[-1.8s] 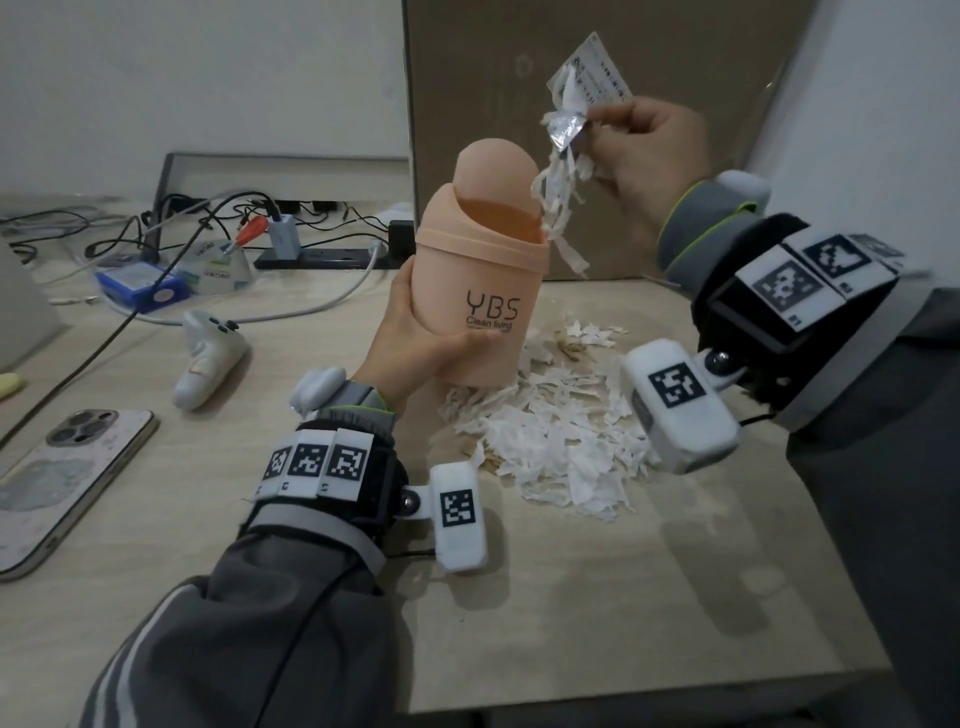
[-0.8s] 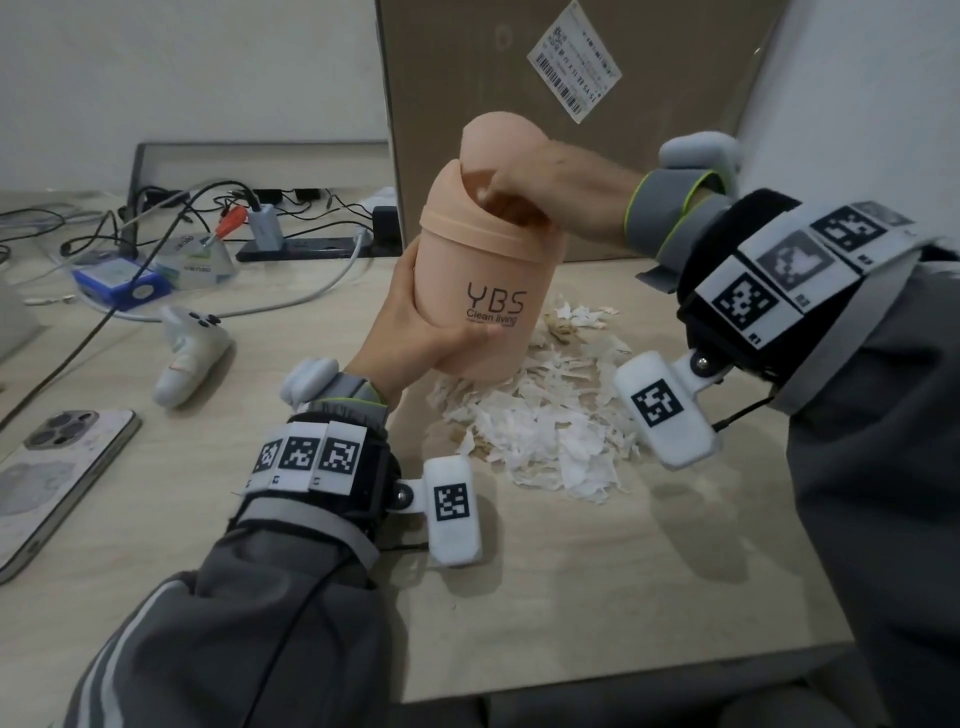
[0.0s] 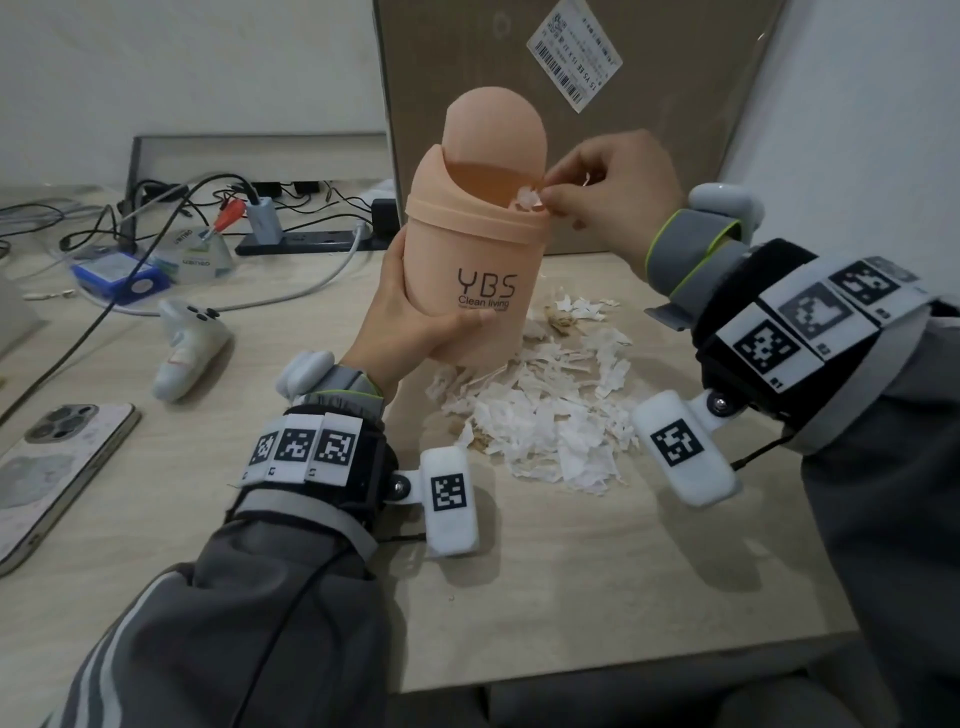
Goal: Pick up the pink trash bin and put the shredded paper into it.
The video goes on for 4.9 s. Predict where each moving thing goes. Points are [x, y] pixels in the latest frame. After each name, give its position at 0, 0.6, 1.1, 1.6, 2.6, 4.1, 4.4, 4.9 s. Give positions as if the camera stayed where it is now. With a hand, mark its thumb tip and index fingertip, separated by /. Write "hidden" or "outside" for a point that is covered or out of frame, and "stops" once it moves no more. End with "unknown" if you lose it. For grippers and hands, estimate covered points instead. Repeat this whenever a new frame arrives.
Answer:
pink trash bin: [473, 248] [479, 251] [481, 249] [441, 219] [395, 219] [458, 252] [468, 257] [522, 277]
pile of shredded paper: [540, 402] [540, 402] [540, 402] [540, 402] [533, 326] [631, 360] stops
clump of shredded paper: hidden hidden hidden hidden hidden [556, 331] [603, 269] [632, 216]
left hand: [490, 315]/[418, 229] [495, 318]/[426, 227] [496, 319]/[430, 226] [461, 296]/[404, 224] [416, 293]/[357, 229] [479, 317]/[406, 235] [486, 323]/[416, 235] [521, 355]/[468, 233]
right hand: [541, 192]/[536, 187] [555, 92]/[519, 185] [531, 110]/[501, 216] [633, 195]/[604, 251] [476, 348]/[459, 401] [558, 342]/[557, 339] [591, 278]/[605, 278] [644, 207]/[657, 194]

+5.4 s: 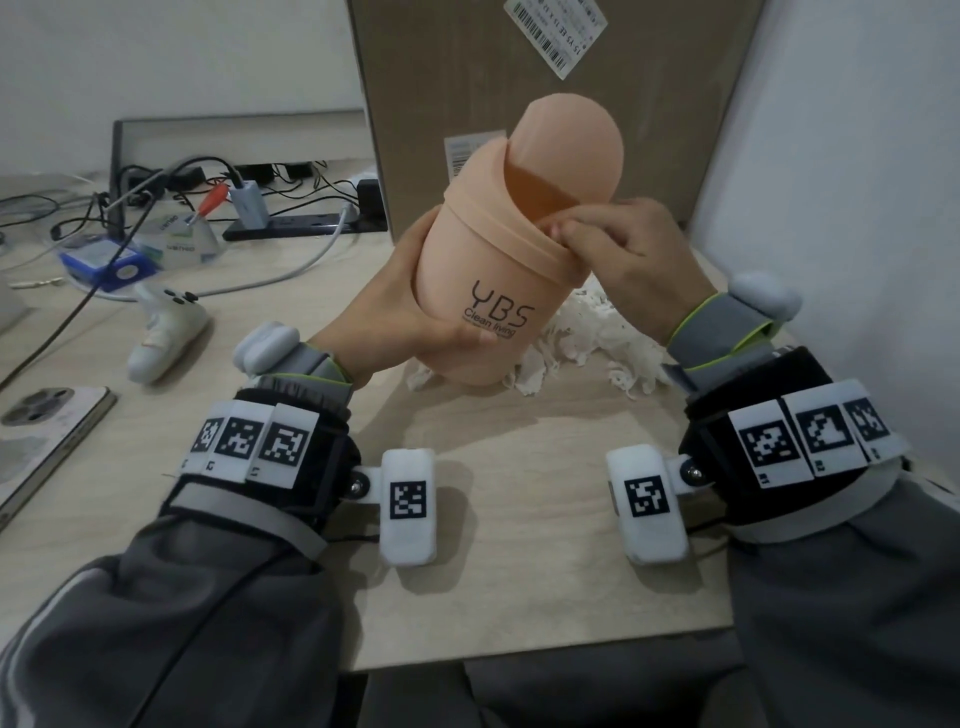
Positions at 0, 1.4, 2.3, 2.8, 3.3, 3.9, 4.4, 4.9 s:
pink trash bin: [506, 255] [427, 208] [418, 210] [437, 217] [486, 230] [527, 245] [517, 240] [529, 245]
clump of shredded paper: hidden hidden [611, 340] [609, 274] [642, 192] [573, 218] [565, 217] hidden
left hand: [488, 339]/[448, 206] [456, 282]/[378, 198] [451, 282]/[374, 202] [465, 293]/[379, 197] [502, 316]/[425, 195] [515, 336]/[462, 193] [515, 329]/[452, 194] [515, 336]/[462, 194]
right hand: [564, 218]/[530, 237] [690, 248]/[686, 296] [602, 376]/[589, 337] [606, 275]/[609, 263] [641, 201]/[673, 180] [588, 206]/[574, 242] [689, 167]/[587, 213] [636, 180]/[533, 244]

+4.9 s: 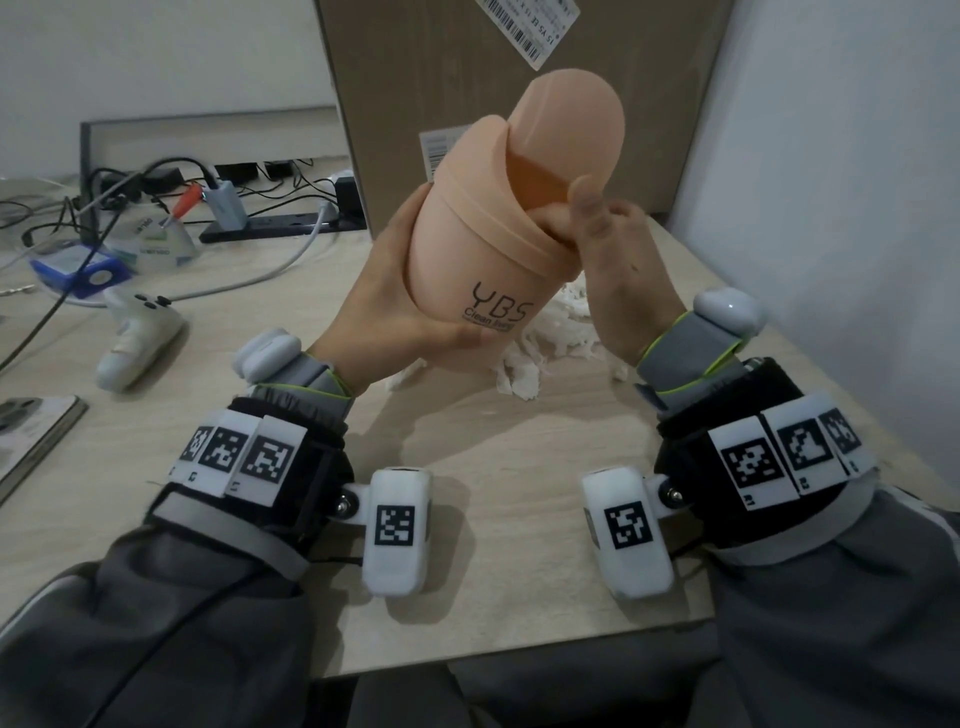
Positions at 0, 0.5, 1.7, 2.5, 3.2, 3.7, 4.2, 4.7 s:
pink trash bin: [499, 239] [474, 213] [269, 223] [261, 216] [259, 213] [285, 217] [319, 216] [328, 217]
pile of shredded paper: [555, 333] [555, 333] [497, 322] [502, 278] [519, 312] [530, 335] [550, 310] [529, 296]
left hand: [487, 332]/[431, 188] [477, 307]/[398, 177] [324, 269]/[214, 243] [309, 266]/[210, 229] [309, 265]/[208, 229] [329, 268]/[239, 224] [353, 273]/[280, 221] [363, 276]/[292, 217]
right hand: [593, 168]/[500, 237] [651, 158]/[560, 162] [561, 269]/[562, 291] [404, 292]/[400, 326] [371, 257]/[367, 289] [510, 246]/[502, 282] [622, 304]/[645, 355] [578, 283]/[575, 316]

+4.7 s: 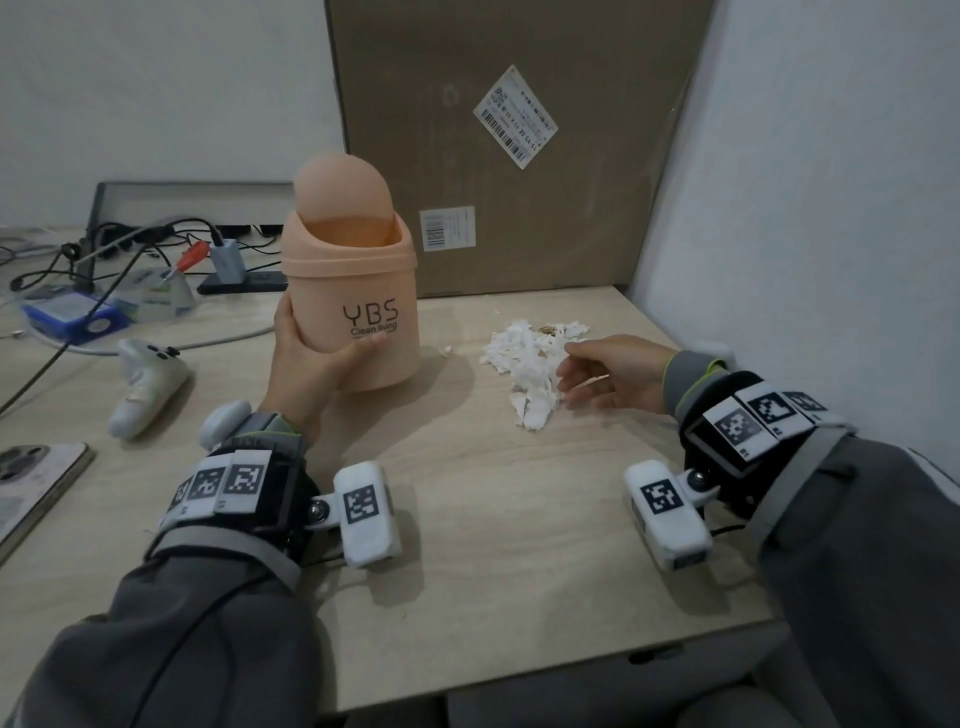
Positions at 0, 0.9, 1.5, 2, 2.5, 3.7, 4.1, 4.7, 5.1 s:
pink trash bin: [351, 285] [388, 288] [415, 295] [445, 303] [479, 317] [477, 314] [478, 310] [441, 300] [441, 306]
pile of shredded paper: [533, 362] [558, 367] stops
clump of shredded paper: hidden [535, 372] [542, 328] [541, 283] [508, 296] [512, 297] hidden hidden hidden
clump of shredded paper: hidden hidden hidden hidden hidden hidden hidden [537, 383] [566, 332]
left hand: [384, 338]/[312, 282] [414, 346]/[343, 283] [439, 354]/[367, 285] [458, 365]/[389, 267] [480, 387]/[425, 274] [480, 380]/[417, 273] [483, 379]/[416, 270] [460, 361]/[386, 271] [460, 364]/[387, 273]
right hand: [563, 347]/[561, 376] [531, 384]/[532, 368] [565, 322]/[541, 316] [551, 283]/[544, 267] [518, 295]/[519, 287] [544, 278]/[506, 304] [590, 261]/[532, 290] [542, 392]/[533, 376] [558, 329]/[551, 318]

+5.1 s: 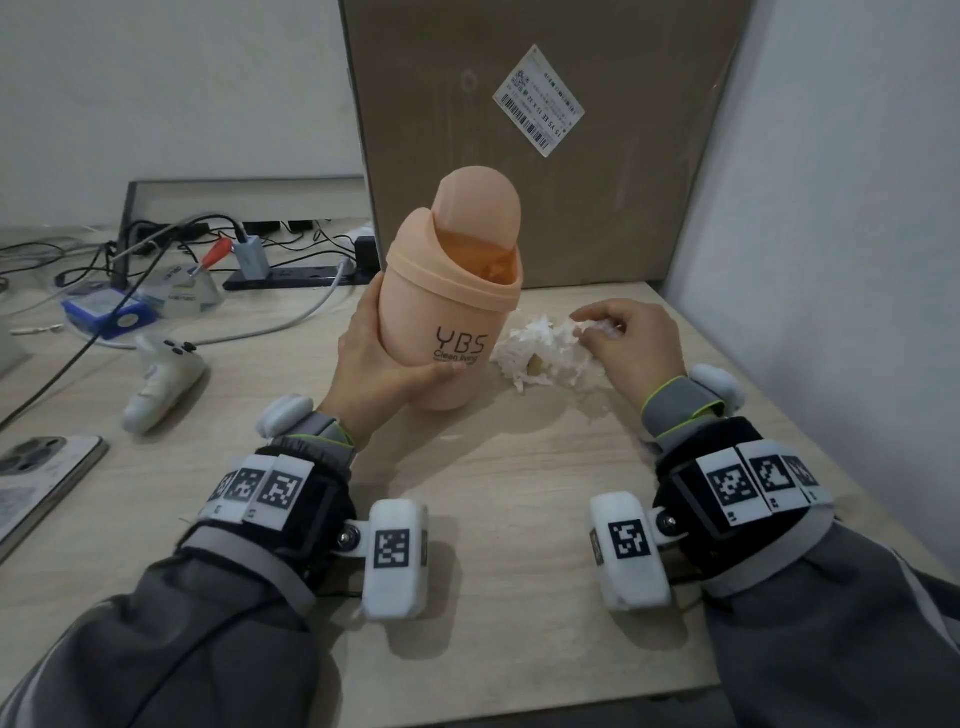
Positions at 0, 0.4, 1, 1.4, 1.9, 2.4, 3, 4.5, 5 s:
pink trash bin: [449, 303] [474, 307] [500, 314] [500, 316] [503, 316] [498, 315] [495, 313] [497, 312] [431, 280]
clump of shredded paper: [585, 332] [566, 285] hidden hidden hidden hidden hidden hidden hidden
left hand: [466, 365]/[395, 268] [478, 375]/[404, 265] [490, 393]/[436, 270] [492, 394]/[439, 271] [497, 395]/[443, 271] [494, 394]/[442, 269] [493, 390]/[436, 273] [494, 391]/[442, 273] [454, 347]/[380, 268]
right hand: [576, 329]/[568, 317] [587, 266]/[588, 254] [547, 289]/[520, 290] [565, 290]/[516, 302] [561, 297]/[522, 319] [584, 291]/[540, 324] [592, 292]/[536, 296] [591, 278]/[532, 285] [554, 339]/[556, 417]

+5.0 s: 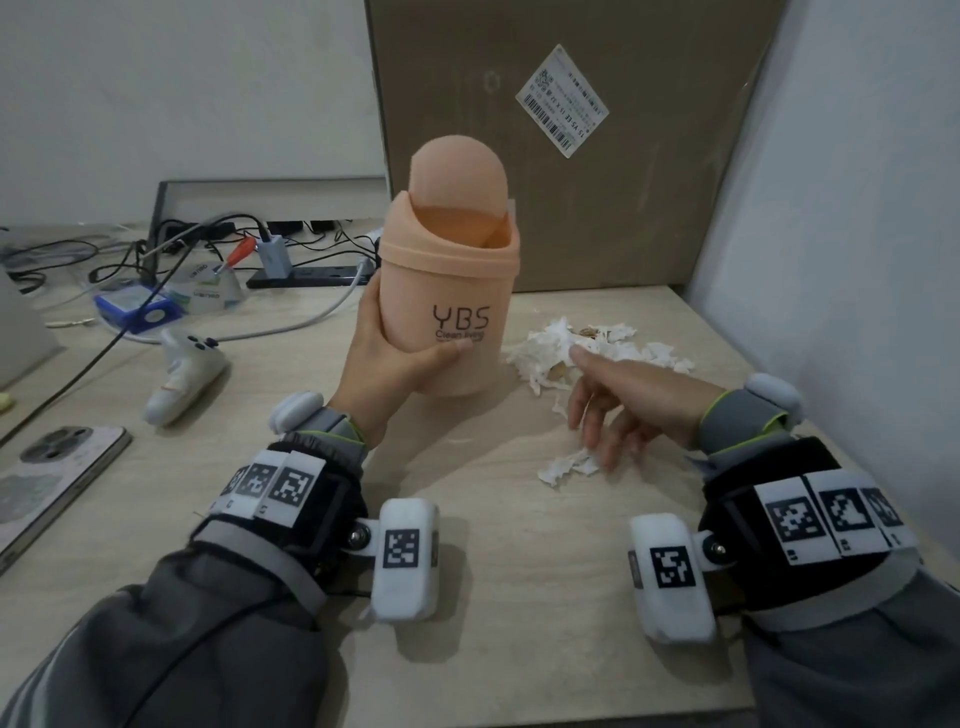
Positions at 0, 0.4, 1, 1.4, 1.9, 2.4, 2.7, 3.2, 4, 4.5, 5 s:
pink trash bin: [449, 281] [437, 281] [434, 283] [436, 286] [484, 304] [514, 315] [512, 314] [513, 315] [516, 315] [457, 287] [439, 283]
clump of shredded paper: hidden hidden [551, 384] [549, 383] [583, 291] [559, 309] [573, 328] [553, 310] hidden hidden hidden
left hand: [470, 349]/[399, 269] [456, 345]/[383, 270] [460, 345]/[380, 271] [462, 348]/[385, 271] [491, 376]/[425, 264] [505, 395]/[455, 269] [498, 396]/[453, 269] [502, 395]/[452, 269] [504, 395]/[454, 271] [477, 355]/[397, 264] [462, 346]/[376, 265]
right hand: [572, 343]/[573, 422] [562, 348]/[539, 405] [540, 409]/[543, 355] [560, 385]/[558, 383] [598, 287]/[597, 285] [559, 303]/[543, 292] [584, 303]/[557, 329] [563, 302]/[560, 312] [588, 289]/[532, 327] [573, 324]/[575, 325] [532, 386]/[524, 365]

